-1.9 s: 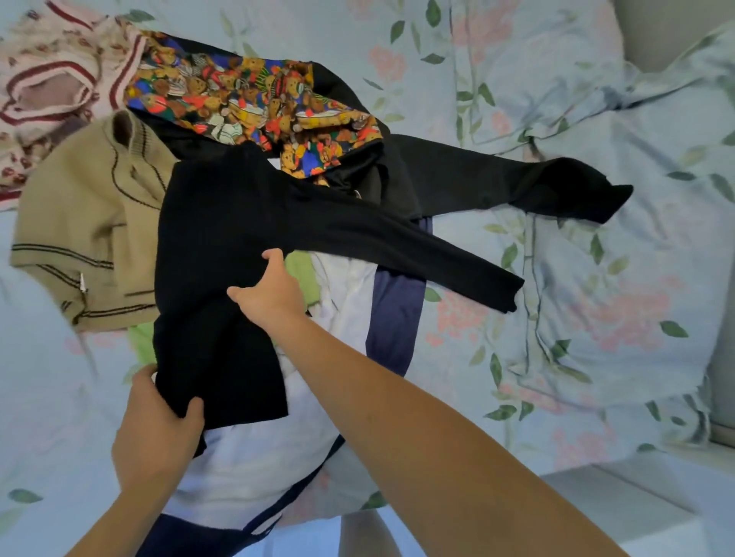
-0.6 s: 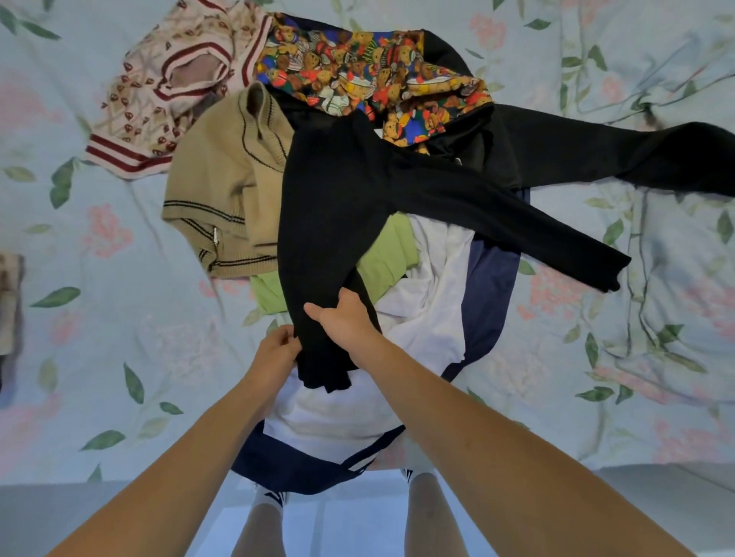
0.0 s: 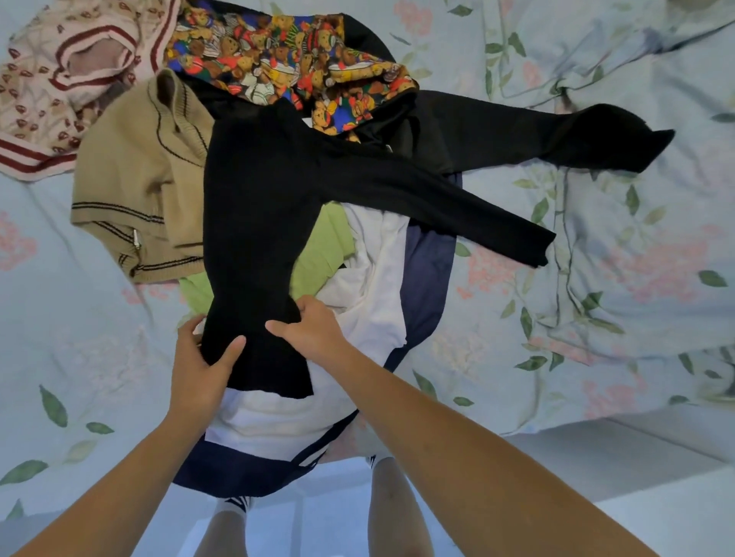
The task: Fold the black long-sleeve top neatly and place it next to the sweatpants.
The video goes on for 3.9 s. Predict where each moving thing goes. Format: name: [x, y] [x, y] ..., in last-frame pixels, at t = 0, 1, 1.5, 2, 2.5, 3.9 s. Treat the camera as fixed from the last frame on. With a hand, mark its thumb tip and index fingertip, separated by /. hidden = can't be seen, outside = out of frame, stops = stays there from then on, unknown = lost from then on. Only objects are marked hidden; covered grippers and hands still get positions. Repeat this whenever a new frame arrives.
black long-sleeve top: [262, 224] [263, 231] [268, 215] [293, 190] [326, 187] [278, 208]
left hand: [242, 337]/[214, 321] [233, 344]/[217, 350] [370, 223]/[372, 189] [464, 250]/[466, 213] [517, 239]/[507, 208] [438, 205]/[425, 177]
right hand: [266, 321]/[287, 315] [291, 323]/[294, 290] [397, 220]/[402, 190] [496, 234]/[509, 225] [528, 218]/[506, 197] [439, 177]/[428, 166]

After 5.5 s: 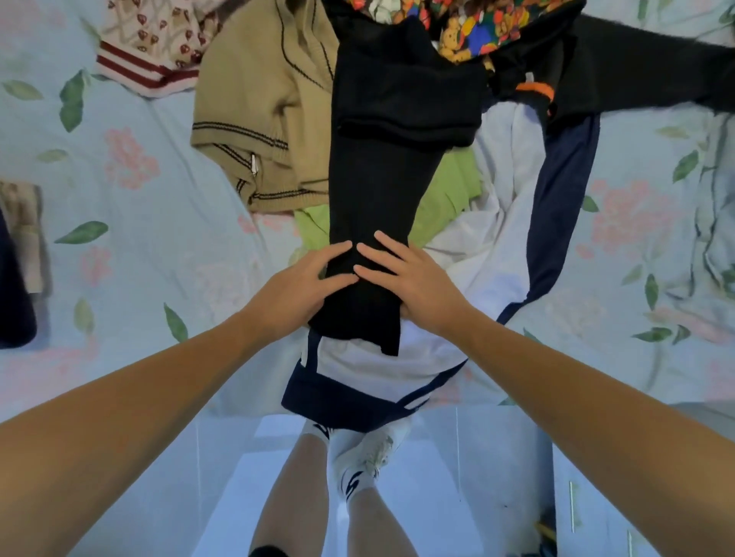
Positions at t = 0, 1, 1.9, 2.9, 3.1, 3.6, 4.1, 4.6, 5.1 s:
black long-sleeve top: [379, 178] [387, 178] [397, 134] [401, 70] [417, 24] [402, 65] [421, 48] outside outside
left hand: [340, 298]/[365, 274] [339, 313]/[355, 294] [356, 183]/[340, 190] [351, 188]/[361, 171] [385, 56]/[387, 58] [389, 61]/[354, 27] [404, 35]/[393, 34] outside outside
right hand: [389, 294]/[354, 267] [417, 321]/[371, 282] [418, 219]/[433, 186] [426, 176]/[419, 161] [447, 56]/[443, 36] [411, 74]/[421, 46] [417, 65]/[429, 60] [337, 27]/[337, 27] outside

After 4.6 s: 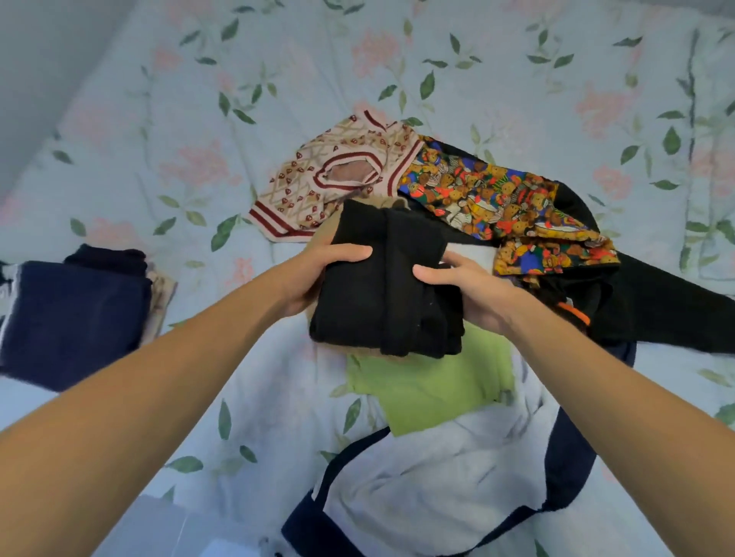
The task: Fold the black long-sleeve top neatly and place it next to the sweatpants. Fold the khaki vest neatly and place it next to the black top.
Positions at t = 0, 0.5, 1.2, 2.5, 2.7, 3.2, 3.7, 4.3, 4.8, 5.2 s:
black long-sleeve top: [388, 281] [138, 315] [72, 320] [85, 321] stops
khaki knit vest: [325, 235] [325, 235] [325, 235] [373, 293] [375, 290] [360, 283] [329, 273] [261, 169] hidden hidden
left hand: [375, 252]/[378, 237] [49, 276]/[76, 272] [35, 333]/[52, 307] [383, 272]/[380, 246] [381, 286]/[370, 267] [320, 237]/[318, 230] [285, 223]/[287, 226] outside unknown
right hand: [411, 275]/[412, 256] [97, 307]/[141, 280] [40, 338]/[52, 299] [391, 273]/[381, 243] [388, 277]/[391, 271] [477, 267]/[474, 271] [344, 286]/[355, 227] [425, 183]/[437, 144] unknown

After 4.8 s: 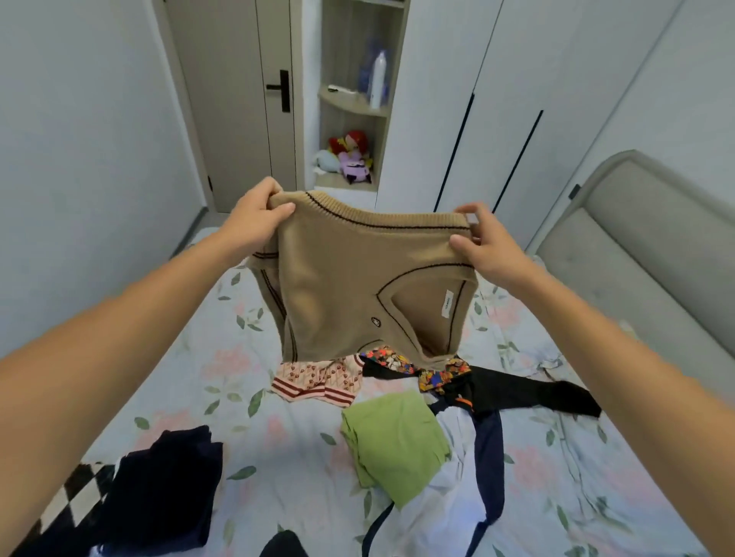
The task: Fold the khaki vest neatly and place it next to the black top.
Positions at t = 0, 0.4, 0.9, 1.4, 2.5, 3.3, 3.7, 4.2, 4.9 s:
khaki knit vest: [362, 276] [367, 280] [412, 304] [341, 221] [350, 406] [346, 441] [347, 438] [344, 437] [312, 437]
left hand: [292, 203]/[283, 209] [378, 197]/[369, 149] [430, 176]/[423, 176] [329, 64]/[319, 66] [290, 360]/[290, 362] [324, 409]/[325, 398] [414, 526]/[398, 508] [389, 502]/[387, 504] [284, 486]/[282, 497]
right hand: [450, 236]/[451, 220] [429, 187]/[432, 148] [427, 285]/[418, 253] [461, 201]/[449, 193] [425, 391]/[420, 389] [393, 415]/[398, 404] [391, 415]/[395, 402] [387, 395]/[391, 389] [319, 375]/[319, 376]

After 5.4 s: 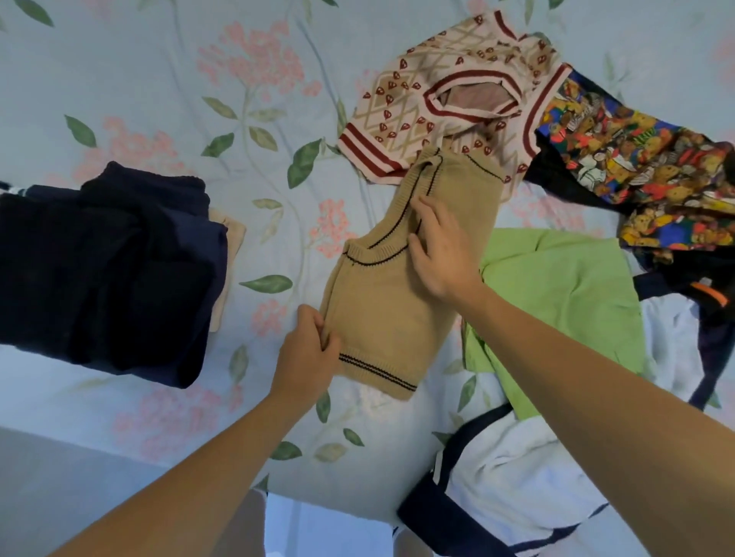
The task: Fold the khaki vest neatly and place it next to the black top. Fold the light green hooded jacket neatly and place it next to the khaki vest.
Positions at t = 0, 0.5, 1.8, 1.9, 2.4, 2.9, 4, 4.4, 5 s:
khaki knit vest: [402, 276] [458, 309] [557, 256] [554, 246] [520, 274] hidden hidden hidden hidden
left hand: [331, 332]/[322, 333] [318, 300]/[376, 288] [415, 217]/[387, 214] [432, 216]/[386, 211] [426, 250]/[410, 234] [23, 235]/[23, 203] [69, 260]/[73, 214] [143, 241]/[147, 183] [547, 298]/[532, 252]
right hand: [415, 235]/[417, 203] [447, 351]/[424, 315] [466, 244]/[484, 241] [463, 233]/[482, 235] [466, 240]/[468, 226] [159, 217]/[178, 195] [81, 276]/[83, 217] [191, 259]/[208, 199] [585, 321]/[617, 276]

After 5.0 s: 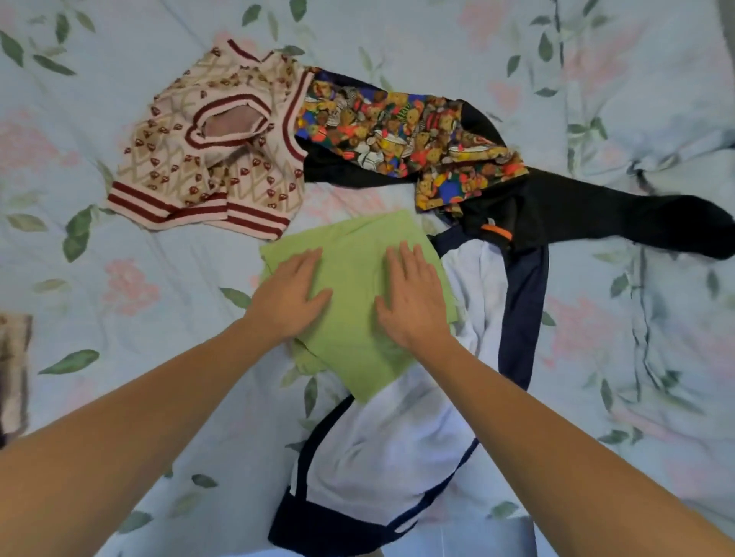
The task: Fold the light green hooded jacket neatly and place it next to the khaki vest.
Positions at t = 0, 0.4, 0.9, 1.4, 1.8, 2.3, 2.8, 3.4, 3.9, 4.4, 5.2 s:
light green hooded jacket: [354, 299] [363, 298] [358, 132] hidden hidden hidden hidden hidden hidden hidden hidden
left hand: [330, 288]/[315, 249] [350, 267]/[351, 284] outside unknown
right hand: [380, 295]/[394, 247] [359, 344]/[384, 278] [491, 116]/[481, 139] unknown

